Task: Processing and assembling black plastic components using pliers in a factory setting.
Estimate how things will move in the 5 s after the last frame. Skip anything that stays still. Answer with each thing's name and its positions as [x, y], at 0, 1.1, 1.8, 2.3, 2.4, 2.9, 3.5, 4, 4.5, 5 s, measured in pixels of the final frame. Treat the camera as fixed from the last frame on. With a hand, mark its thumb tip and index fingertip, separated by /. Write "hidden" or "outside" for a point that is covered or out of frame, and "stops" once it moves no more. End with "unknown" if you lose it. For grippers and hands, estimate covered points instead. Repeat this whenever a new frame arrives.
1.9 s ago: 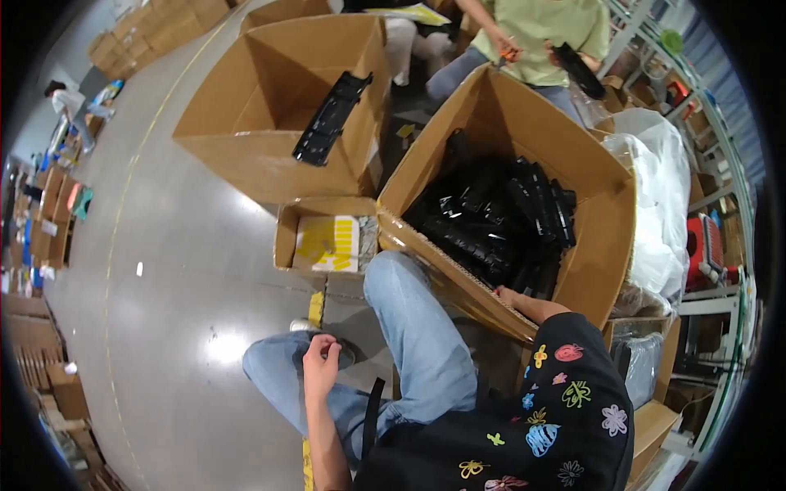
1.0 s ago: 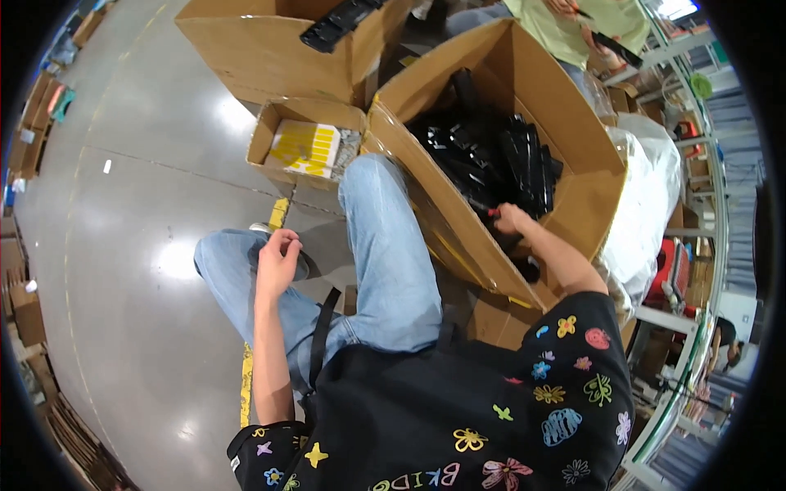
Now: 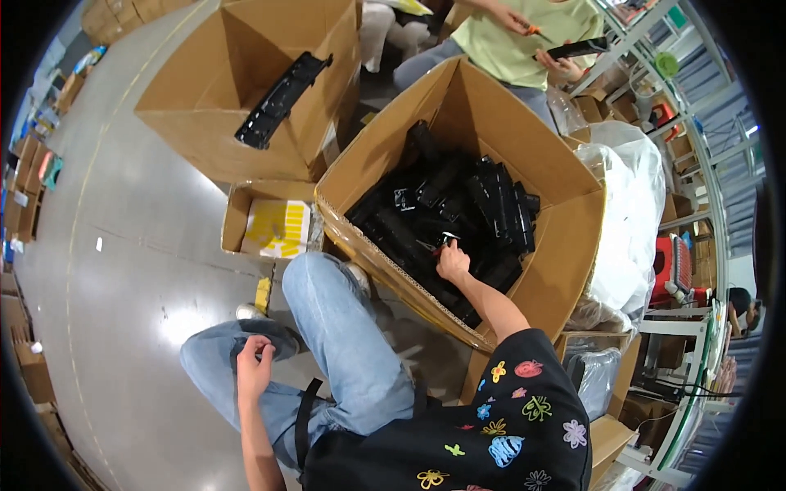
red-handled needle-nose pliers: [437, 252] [241, 208] [270, 209] [230, 308] [245, 321] [309, 357] [264, 406] [271, 406] [276, 403] [279, 418]
black plastic cover: hidden [164, 301] [157, 296] [201, 378] [216, 390] [203, 339] [188, 341] [186, 364] [182, 360] [185, 369]
small metal plate: hidden hidden hidden [224, 344] [239, 360] hidden hidden hidden hidden hidden
left hand: [269, 347]/[267, 343] [168, 301]/[167, 295] [174, 296]/[171, 290] [202, 359]/[205, 348] [219, 363]/[221, 350] [211, 341]/[214, 329] [211, 366]/[206, 363] [206, 378]/[205, 373] [208, 384]/[200, 379] [213, 392]/[201, 388]
right hand: [443, 262]/[444, 250] [240, 216]/[250, 212] [260, 218]/[265, 214] [222, 328]/[219, 331] [236, 350]/[239, 346] [330, 410]/[352, 397] [312, 483]/[298, 435] [301, 458]/[303, 439] [313, 462]/[304, 410] [319, 449]/[285, 433]

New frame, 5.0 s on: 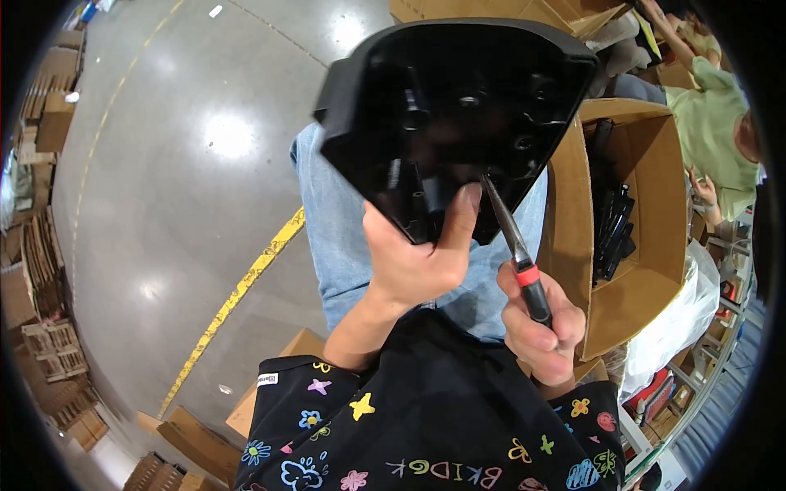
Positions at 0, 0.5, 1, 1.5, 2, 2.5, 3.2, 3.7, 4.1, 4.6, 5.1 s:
red-handled needle-nose pliers: [523, 264] [514, 263] [535, 205] [562, 169] [676, 129] [480, 256] [459, 262] [468, 279] [468, 300] [463, 265] [466, 172]
black plastic cover: [454, 135] [459, 136] [426, 123] [362, 152] [456, 199] [461, 129] [453, 131] [463, 135] [462, 141] [463, 131] [401, 124]
left hand: [466, 186]/[463, 171] [476, 182]/[457, 164] [449, 165]/[440, 148] [404, 156]/[385, 122] [384, 209]/[442, 179] [400, 172]/[438, 129] [399, 186]/[418, 136] [402, 219]/[408, 148] [445, 247]/[447, 161] [403, 227]/[405, 159] [352, 202]/[339, 123]
right hand: [569, 316]/[502, 285] [535, 305]/[488, 275] [545, 232]/[545, 181] [520, 246]/[570, 151] [672, 161]/[645, 122] [593, 351]/[474, 318] [495, 335]/[467, 329] [498, 369]/[452, 314] [532, 367]/[421, 318] [457, 303]/[462, 253] [528, 186]/[492, 145]

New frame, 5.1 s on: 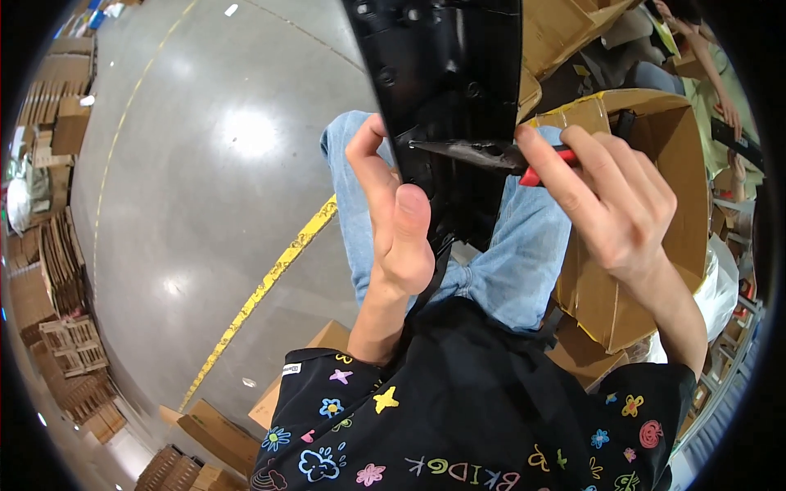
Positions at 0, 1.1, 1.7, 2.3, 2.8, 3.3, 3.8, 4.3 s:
red-handled needle-nose pliers: [510, 157] [609, 67] [614, 18] [606, 16] [658, 107] [678, 162] [690, 231] [481, 73]
black plastic cover: [448, 110] [565, 62] [589, 10] [594, 5] outside stops
black plastic cover: hidden hidden hidden hidden hidden hidden [686, 162] [379, 45]
left hand: [408, 182]/[385, 109] [432, 83]/[436, 82] [461, 112]/[460, 112] [469, 128]/[465, 124] [459, 132]/[456, 128] [446, 136]/[445, 135] [574, 120]/[574, 96] [385, 31]/[378, 29]
right hand: [567, 173]/[536, 132] [584, 73]/[584, 76] [603, 16]/[609, 33] [595, 8]/[603, 26] [643, 90]/[649, 95] [572, 233]/[582, 228] [671, 204]/[665, 210] [490, 79]/[494, 79]

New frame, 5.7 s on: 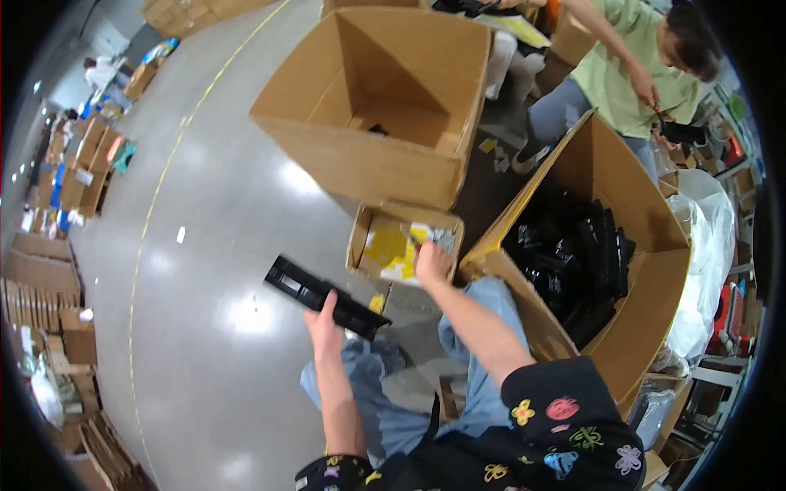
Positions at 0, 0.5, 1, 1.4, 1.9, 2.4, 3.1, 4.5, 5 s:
red-handled needle-nose pliers: [418, 247] [425, 241] [439, 258] [398, 230] [398, 152] [417, 172] [403, 167] [401, 161] [403, 125]
black plastic cover: [414, 129] [414, 129] [414, 129] [414, 129] [414, 129] [391, 162] [380, 149] [377, 172] [367, 201]
black plastic cover: [327, 298] [356, 299] [376, 303] [336, 260] [255, 216] [240, 182] [232, 164] [258, 157] [281, 162]
black plastic cover: [377, 129] [377, 129] [377, 129] [377, 129] [377, 129] [377, 129] [400, 152] [378, 193] [371, 201]
small metal plate: hidden hidden [416, 155] [416, 155] hidden hidden [394, 164] hidden hidden
large cardboard box: [375, 104] [375, 104] [375, 104] [375, 104] [375, 104] [375, 104] [345, 98] [331, 108] [343, 97]
left hand: [332, 293]/[325, 285] [366, 301]/[361, 291] [389, 297]/[384, 298] [355, 247]/[348, 254] [253, 214]/[255, 215] [248, 185]/[255, 181] [236, 170]/[246, 164] [253, 162]/[257, 156] [268, 163]/[264, 161]
right hand: [419, 248]/[425, 249] [429, 245]/[436, 239] [420, 262]/[431, 263] [380, 238]/[388, 229] [400, 154]/[400, 151] [399, 182]/[395, 174] [383, 170]/[379, 171] [382, 165]/[380, 163] [384, 193]/[388, 190]

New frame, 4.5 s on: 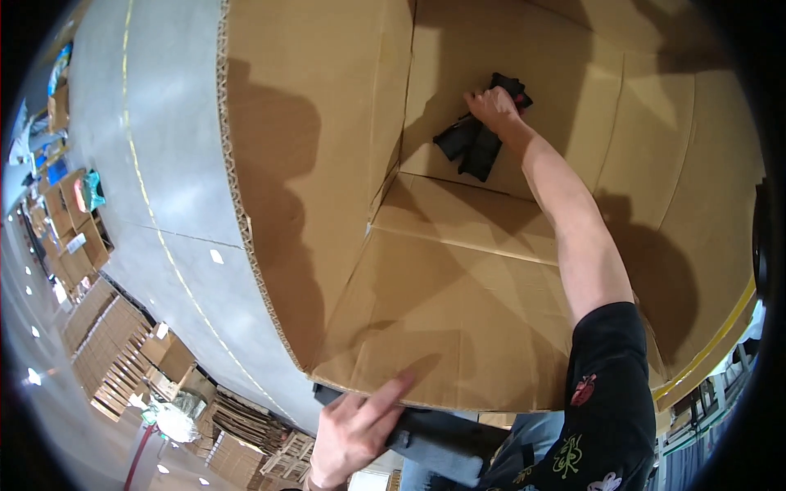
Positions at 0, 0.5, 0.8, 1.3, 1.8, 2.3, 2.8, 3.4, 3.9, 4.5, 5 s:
red-handled needle-nose pliers: [516, 102] [580, 124] [657, 165] hidden [538, 480] [445, 426] outside [475, 427] [432, 393] [687, 302] [626, 443]
black plastic cover: [484, 129] [471, 167] [470, 185] hidden [529, 392] [435, 369] [634, 211] [293, 268] stops
black plastic cover: [418, 433] [451, 407] [456, 408] outside hidden outside [271, 480] [193, 314] [155, 297] [241, 302] [336, 362]
black plastic cover: [479, 145] [467, 153] [463, 175] hidden [545, 373] [441, 366] [534, 46] [357, 108] [357, 108] [357, 108] hidden
large cardboard box: [491, 196] [522, 159] [546, 149] [724, 151] outside outside [148, 485] [148, 485] [208, 293] [550, 125] [629, 323]
left hand: [393, 414]/[395, 405] [417, 399]/[411, 402] [425, 399]/[418, 402] outside unknown
right hand: [485, 108]/[478, 102] [498, 159]/[499, 147] [483, 191]/[490, 170] unknown

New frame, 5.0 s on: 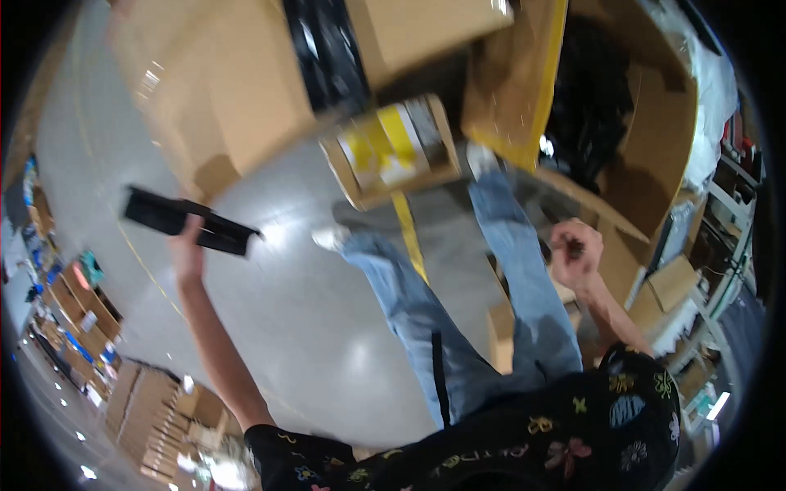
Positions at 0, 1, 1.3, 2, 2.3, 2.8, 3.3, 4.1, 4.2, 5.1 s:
red-handled needle-nose pliers: [574, 249] [595, 232] [599, 229] [593, 348] [590, 340] [605, 287] [583, 349] [579, 337] [578, 343] [590, 357]
black plastic cover: [190, 221] [421, 245] [486, 332] [542, 396] [539, 384] [507, 369] [532, 391] [527, 385] [524, 384] [528, 374]
small metal plate: hidden [437, 226] [502, 307] [564, 368] [561, 358] [519, 360] [551, 366] [544, 361] [543, 361] [551, 359]
left hand: [191, 228]/[182, 211] [436, 232]/[426, 220] [489, 323]/[506, 295] [557, 390]/[567, 369] [556, 378]/[564, 358] [520, 366]/[513, 356] [546, 381]/[549, 368] [547, 370]/[547, 359] [542, 372]/[547, 359] [553, 358]/[550, 362]
right hand: [559, 235]/[556, 227] [576, 212]/[576, 207] [586, 230]/[582, 226] [573, 356]/[568, 348] [570, 347]/[567, 339] [605, 281]/[591, 271] [563, 353]/[560, 352] [557, 345]/[554, 343] [559, 346]/[557, 346] [569, 347]/[566, 358]

